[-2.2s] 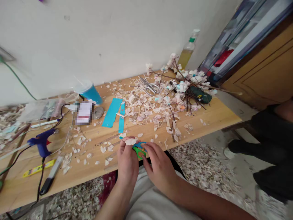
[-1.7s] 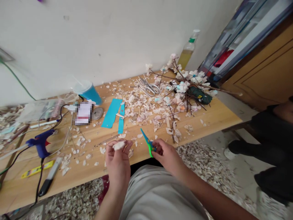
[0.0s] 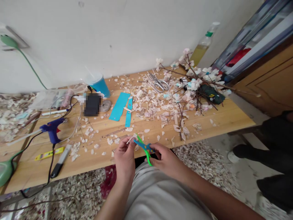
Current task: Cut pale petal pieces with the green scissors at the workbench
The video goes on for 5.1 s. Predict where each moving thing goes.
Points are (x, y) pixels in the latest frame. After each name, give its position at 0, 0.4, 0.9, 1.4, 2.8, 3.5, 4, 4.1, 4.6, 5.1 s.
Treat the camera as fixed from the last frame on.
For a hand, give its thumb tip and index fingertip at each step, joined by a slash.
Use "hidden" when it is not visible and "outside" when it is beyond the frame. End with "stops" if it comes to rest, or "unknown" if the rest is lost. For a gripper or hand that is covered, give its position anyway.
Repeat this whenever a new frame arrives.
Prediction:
green and blue scissors: (145, 149) (146, 149) (147, 146) (148, 145) (151, 149) (152, 147) (151, 147) (151, 147) stops
pale petal piece: (132, 139) (135, 138) (140, 137) (141, 139) (144, 142) (145, 141) (145, 142) (145, 141) (146, 142) (148, 144)
left hand: (134, 139)/(132, 137) (137, 140)/(136, 139) (139, 140)/(138, 140) (142, 142)/(141, 143) (145, 145)/(144, 146) (147, 144)/(146, 144) (146, 144)/(146, 144) (145, 142)/(146, 144) (147, 146)/(147, 147) (148, 147)/(148, 147)
right hand: (148, 158)/(146, 149) (147, 158)/(146, 153) (152, 155)/(149, 150) (154, 155)/(151, 147) (157, 157)/(155, 152) (156, 157)/(156, 151) (156, 156)/(155, 149) (157, 156)/(155, 149) (157, 156)/(156, 151) (156, 157)/(156, 153)

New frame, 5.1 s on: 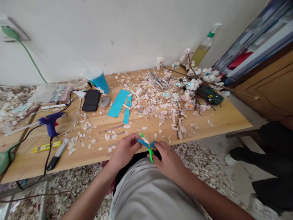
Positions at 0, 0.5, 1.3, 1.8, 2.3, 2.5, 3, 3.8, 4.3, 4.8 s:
green and blue scissors: (148, 146) (149, 146) (148, 144) (148, 145) (148, 146) (148, 146) (152, 147) (199, 167) (198, 164) (146, 144)
pale petal piece: (144, 140) (145, 140) (144, 136) (145, 140) (145, 140) (145, 141) hidden hidden (128, 134) (135, 136)
left hand: (144, 144)/(144, 143) (144, 140)/(144, 141) (142, 137)/(143, 139) (144, 142)/(143, 143) (141, 140)/(142, 141) (140, 144)/(142, 145) (144, 142)/(144, 147) (144, 144)/(141, 139) (132, 134)/(129, 134) (138, 136)/(135, 133)
right hand: (152, 154)/(152, 150) (153, 154)/(152, 149) (152, 152)/(150, 147) (154, 152)/(151, 148) (152, 153)/(152, 149) (151, 154)/(152, 150) (159, 154)/(157, 154) (191, 172)/(202, 156) (190, 172)/(188, 164) (148, 156)/(149, 149)

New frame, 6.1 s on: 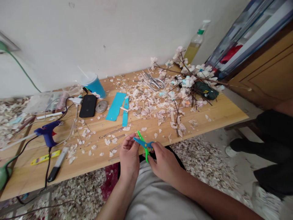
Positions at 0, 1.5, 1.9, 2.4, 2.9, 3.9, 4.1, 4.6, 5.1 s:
pale petal piece: (136, 136) (137, 139) (138, 140) (140, 142) (139, 142) (139, 141) hidden hidden hidden
left hand: (139, 139)/(134, 136) (141, 141)/(140, 142) (139, 142)/(140, 141) (142, 144)/(142, 142) (142, 145)/(141, 143) (141, 145)/(142, 145) (141, 146)/(142, 147) stops

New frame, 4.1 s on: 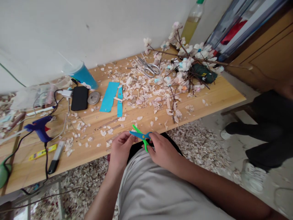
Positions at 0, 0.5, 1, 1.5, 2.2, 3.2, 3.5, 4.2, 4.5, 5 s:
green and blue scissors: (143, 136) (142, 138) (143, 137) (143, 138) (144, 138) (143, 140) (143, 140) (152, 133) (146, 142) (158, 137)
left hand: (135, 134)/(136, 136) (136, 135)/(136, 136) (137, 135)/(137, 136) (137, 136)/(138, 138) (138, 137)/(138, 140) (136, 137)/(138, 139) (137, 138)/(138, 141) (140, 137)/(139, 139) (139, 141)/(141, 140) (138, 140)/(137, 144)
right hand: (148, 145)/(148, 142) (147, 147)/(147, 142) (149, 146)/(148, 143) (150, 148)/(149, 143) (149, 147)/(149, 144) (146, 150)/(148, 145) (146, 151)/(148, 146) (155, 141)/(155, 141) (149, 152)/(151, 146) (161, 145)/(160, 147)

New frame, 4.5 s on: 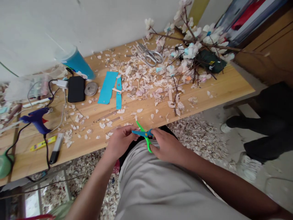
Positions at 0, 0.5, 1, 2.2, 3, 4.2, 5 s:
green and blue scissors: (146, 134) (158, 130) (146, 140) (148, 144) (158, 154) (147, 153) (146, 154)
left hand: (138, 134)/(140, 133) (137, 133)/(136, 137) (137, 142)/(143, 141) (93, 133)/(92, 130) (57, 135)/(56, 128) (104, 132)/(105, 125) (125, 131)/(122, 120)
right hand: (148, 145)/(150, 139) (161, 138)/(160, 140) (150, 150)/(152, 144) (153, 153)/(146, 141) (158, 151)/(154, 146) (149, 153)/(148, 149) (148, 151)/(146, 148)

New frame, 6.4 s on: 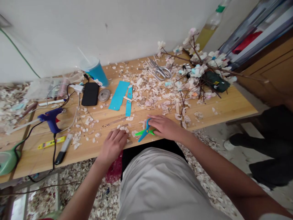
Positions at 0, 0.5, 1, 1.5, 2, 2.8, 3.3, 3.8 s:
green and blue scissors: (146, 131) (155, 134) (165, 131) (168, 129) (135, 152) (146, 152) (138, 134) (145, 128)
left hand: (126, 140)/(129, 136) (130, 143)/(132, 133) (147, 146)/(150, 140) (129, 138)/(131, 133) (129, 133)/(132, 128) (129, 135)/(131, 132) (133, 155)/(139, 146) (130, 147)/(134, 137)
right hand: (155, 132)/(148, 128) (161, 136)/(154, 129) (161, 137)/(159, 130) (162, 136)/(161, 131) (143, 148)/(138, 144) (153, 145)/(146, 142) (144, 134)/(140, 131) (145, 132)/(142, 129)

